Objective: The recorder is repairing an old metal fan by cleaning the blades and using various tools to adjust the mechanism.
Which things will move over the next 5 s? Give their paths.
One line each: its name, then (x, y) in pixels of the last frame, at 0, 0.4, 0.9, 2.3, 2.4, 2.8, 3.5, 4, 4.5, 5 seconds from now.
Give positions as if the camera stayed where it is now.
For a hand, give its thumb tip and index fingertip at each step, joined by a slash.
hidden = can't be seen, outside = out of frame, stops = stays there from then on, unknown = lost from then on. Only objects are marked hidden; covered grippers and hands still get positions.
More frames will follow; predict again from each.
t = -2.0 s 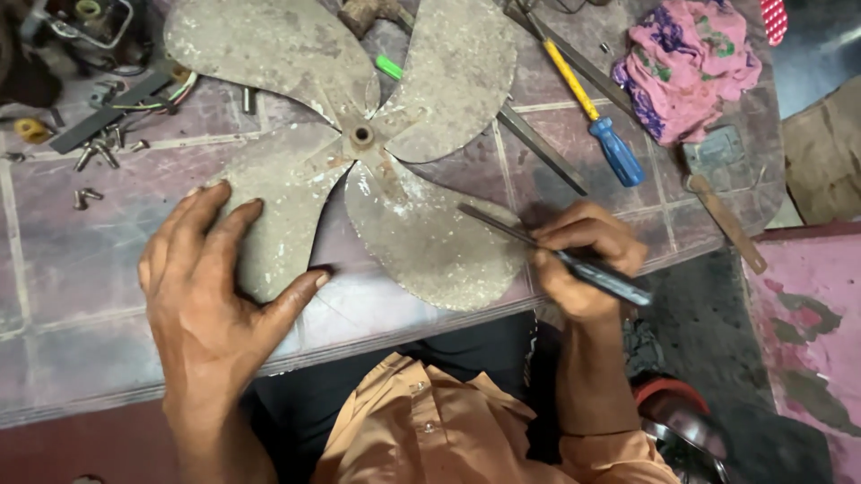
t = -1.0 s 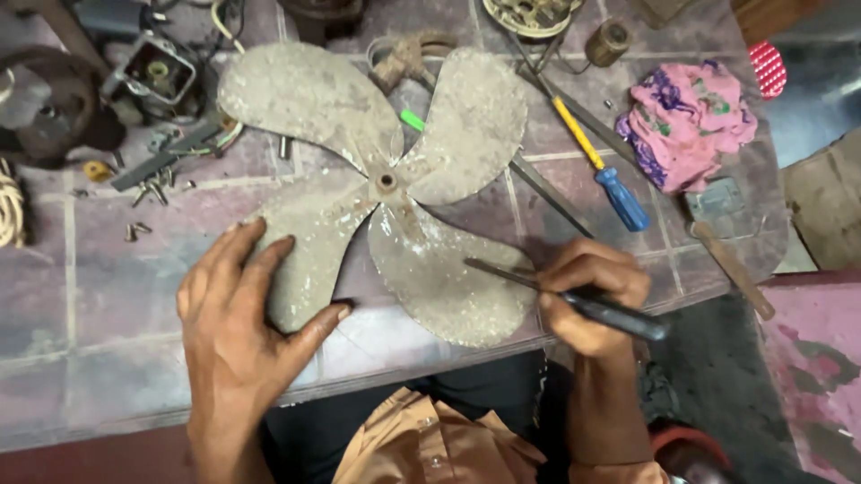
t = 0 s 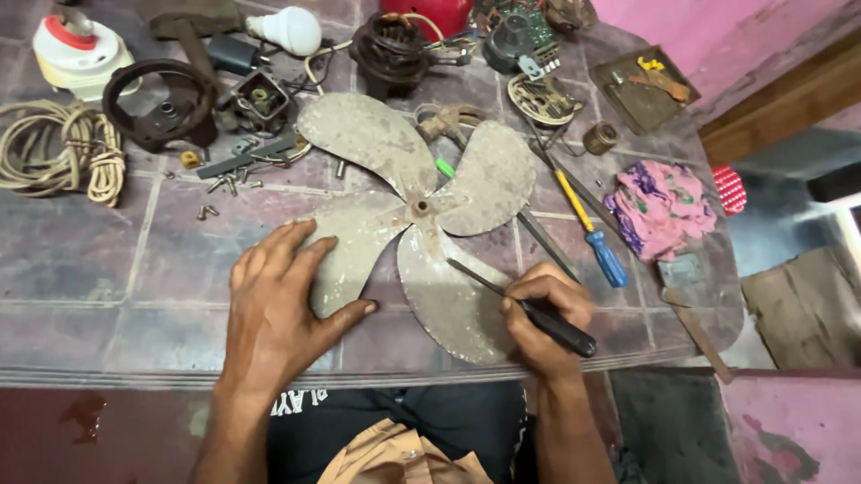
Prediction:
four-bladed metal fan propeller: (421, 208) (426, 208) (425, 205) (427, 211) (427, 215) (419, 207) (402, 167) (414, 201) (407, 198) (410, 193)
black-handled screwdriver: (525, 307) (530, 308) (515, 298) (539, 312) (539, 314) (528, 306) (547, 271) (521, 302) (512, 284) (516, 285)
left hand: (370, 308)/(331, 239) (374, 308)/(333, 237) (371, 308)/(333, 237) (368, 305)/(334, 248) (365, 302)/(331, 246) (358, 298)/(321, 239) (354, 283)/(321, 224) (350, 294)/(320, 234) (348, 298)/(317, 242) (347, 298)/(317, 241)
right hand: (507, 299)/(513, 297) (510, 297)/(517, 293) (498, 288)/(507, 286) (523, 307)/(529, 306) (523, 309)/(529, 307) (514, 304)/(518, 297) (538, 267)/(538, 261) (507, 295)/(512, 293) (498, 280)/(502, 275) (502, 283)/(506, 276)

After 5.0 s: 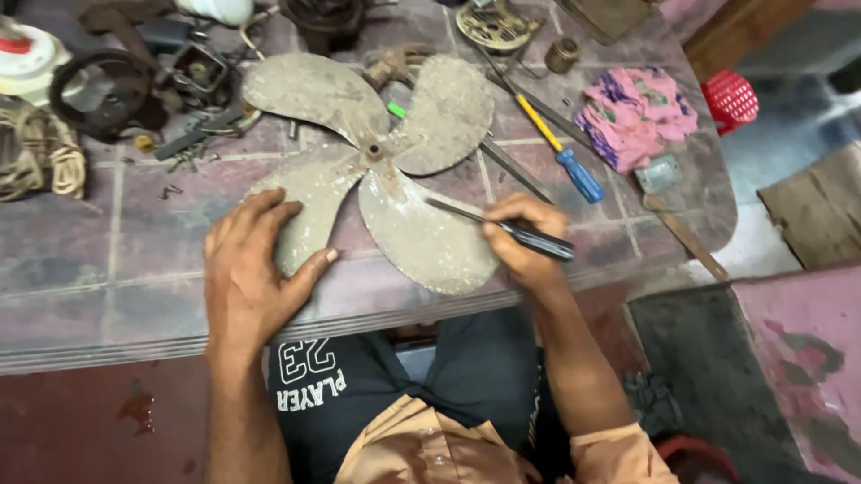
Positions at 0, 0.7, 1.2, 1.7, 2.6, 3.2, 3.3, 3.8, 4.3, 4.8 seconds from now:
black-handled screwdriver: (502, 226) (525, 246) (510, 250) (483, 248) (536, 251) (558, 268) (545, 268) (538, 270) (538, 270) (552, 269)
right hand: (488, 227)/(491, 220) (509, 243)/(512, 239) (493, 248)/(498, 242) (470, 250)/(475, 240) (521, 247)/(524, 243) (543, 260)/(548, 261) (528, 264)/(533, 258) (522, 265)/(527, 258) (521, 263)/(529, 258) (534, 261)/(540, 259)

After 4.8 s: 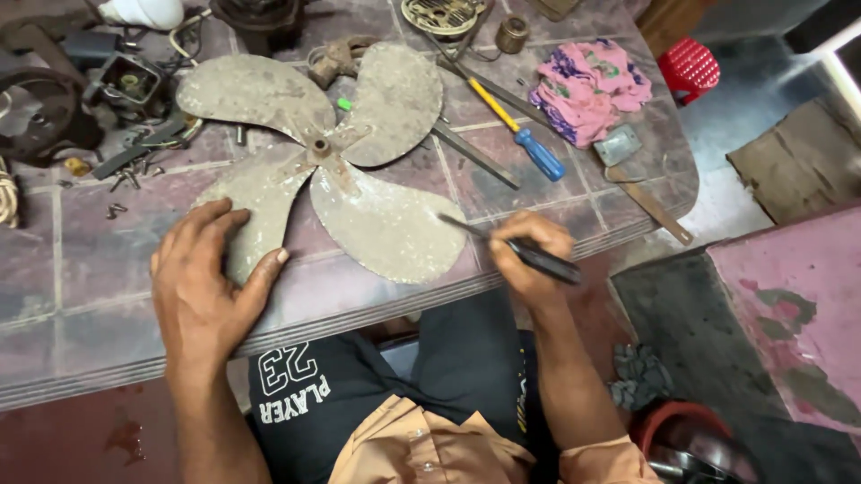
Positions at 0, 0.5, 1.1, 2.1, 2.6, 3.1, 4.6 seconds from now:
black-handled screwdriver: (511, 245) (498, 238) (469, 219) (450, 238) (434, 231) (473, 251) (395, 174)
left hand: (281, 257)/(241, 216) (279, 255)/(238, 216) (284, 256)/(242, 216) (364, 246)/(327, 196) (363, 245)/(327, 196) (363, 244)/(331, 197) (370, 242)/(330, 187)
right hand: (493, 238)/(499, 236) (481, 239)/(483, 234) (451, 222)/(454, 219) (430, 235)/(433, 234) (415, 231)/(418, 229) (455, 254)/(457, 247) (388, 183)/(390, 168)

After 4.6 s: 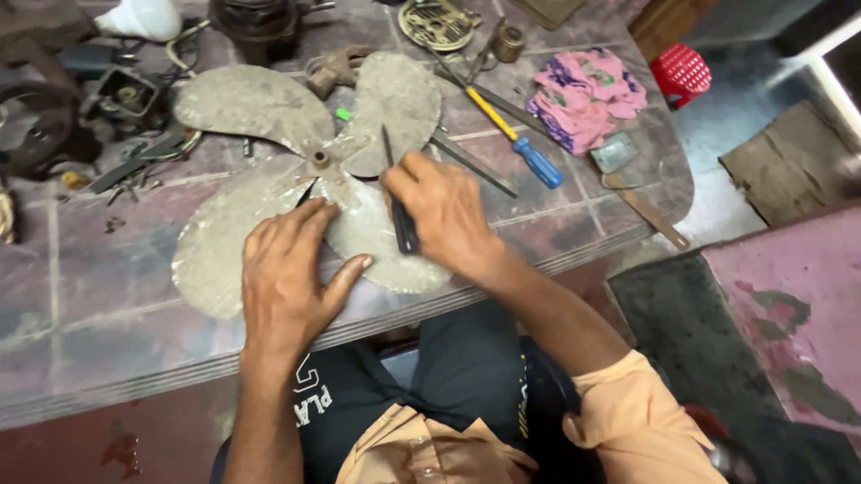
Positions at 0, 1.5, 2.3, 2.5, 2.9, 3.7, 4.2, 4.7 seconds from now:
four-bladed metal fan propeller: (320, 159) (317, 161) (317, 161) (317, 161) (317, 161) (316, 167) (320, 160) (334, 178)
black-handled screwdriver: (397, 195) hidden (455, 178) (478, 177) (461, 175) (456, 167) stops
pink and purple rag: (585, 98) (398, 182) (286, 244) (255, 235) (255, 250) (240, 245) (247, 237) (275, 228)
left hand: (372, 263)/(332, 209) (388, 276)/(304, 181) (276, 280)/(288, 234) (255, 272)/(249, 228) (304, 291)/(239, 232) (294, 287)/(218, 221) (296, 281)/(217, 217) (315, 268)/(234, 210)
right hand: (390, 203)/(392, 189) (419, 185)/(412, 128) (471, 208)/(462, 169) (488, 198)/(471, 175) (470, 209)/(462, 168) (428, 230)/(425, 200) (524, 70)/(527, 53) (569, 39)/(602, 29)

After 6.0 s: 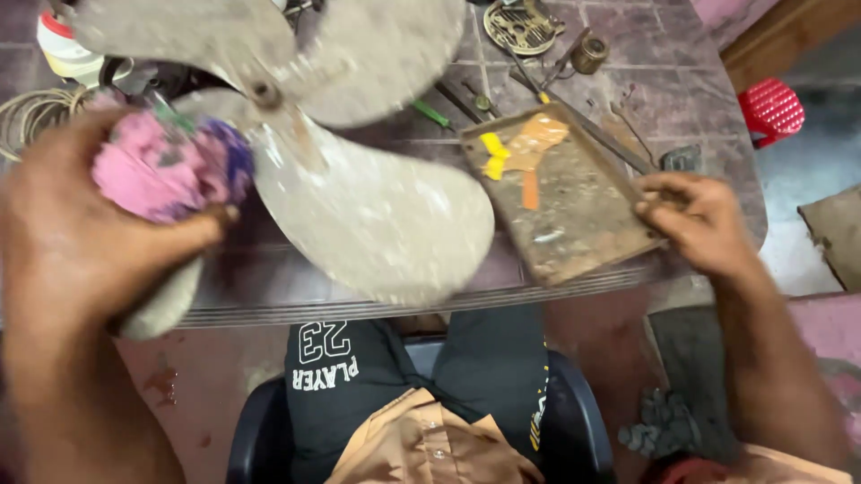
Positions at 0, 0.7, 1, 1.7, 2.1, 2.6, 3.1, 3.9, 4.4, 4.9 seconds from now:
four-bladed metal fan propeller: (265, 94) (309, 71) (334, 64) (356, 64) (356, 70) (361, 76) (366, 83) (350, 82) (347, 85) (347, 90)
black-handled screwdriver: hidden (489, 178) (502, 180) (466, 182) (467, 183) (459, 154) (449, 194) (436, 206) (447, 212) (442, 196)
pink and purple rag: (168, 164) (238, 118) (246, 100) (259, 100) (256, 104) (255, 108) (261, 116) (248, 125) stops
rusty rectangular tray: (565, 192) (403, 223) stops
left hand: (221, 226)/(128, 124) (270, 163)/(201, 82) (283, 159)/(220, 58) (300, 150)/(238, 49) (303, 145)/(236, 50) (289, 143)/(238, 53) (285, 134)/(244, 60) (277, 134)/(225, 62) (282, 139)/(231, 74) (289, 149)/(227, 80)
right hand: (643, 208)/(637, 193) (484, 208)/(493, 182) (523, 206)/(530, 169) (494, 203)/(492, 181) (493, 198)/(499, 179) (490, 176)/(495, 152) (482, 205)/(486, 186) (477, 210)/(470, 194) (481, 223)/(471, 210) (483, 207)/(479, 195)

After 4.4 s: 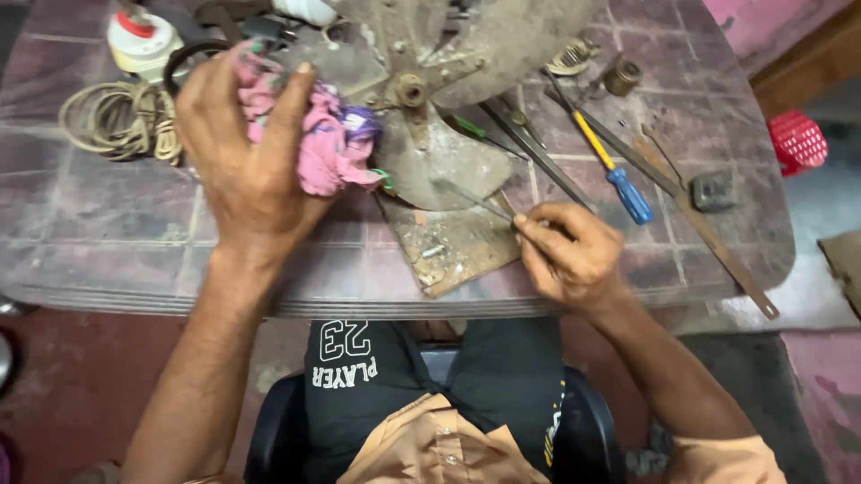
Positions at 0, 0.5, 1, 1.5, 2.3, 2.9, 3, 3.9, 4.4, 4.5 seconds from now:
four-bladed metal fan propeller: (410, 91) (410, 96) (406, 80) (410, 80) (400, 81) (460, 106) (469, 101) (495, 82) (496, 95) (499, 87)
black-handled screwdriver: (511, 219) (514, 202) (519, 219) (500, 213) (519, 240) (663, 88) (594, 138) (537, 169) stops
pink and purple rag: (315, 128) (312, 129) (320, 119) (320, 117) (318, 127) (352, 115) (368, 107) (495, 149) (483, 160) (490, 179)
left hand: (342, 139)/(309, 74) (347, 148)/(303, 80) (338, 162)/(308, 78) (334, 163)/(315, 77) (337, 167)/(310, 86) (366, 118)/(359, 56) (371, 114)/(372, 50) (483, 156)/(471, 116) (473, 173)/(467, 136) (473, 192)/(471, 159)
right hand: (522, 234)/(516, 220) (528, 218)/(527, 205) (541, 237)/(525, 220) (515, 237)/(498, 215) (528, 254)/(520, 236) (639, 81)/(636, 70) (629, 113)/(583, 112) (505, 194)/(517, 185) (510, 196)/(513, 174) (508, 195)/(510, 175)

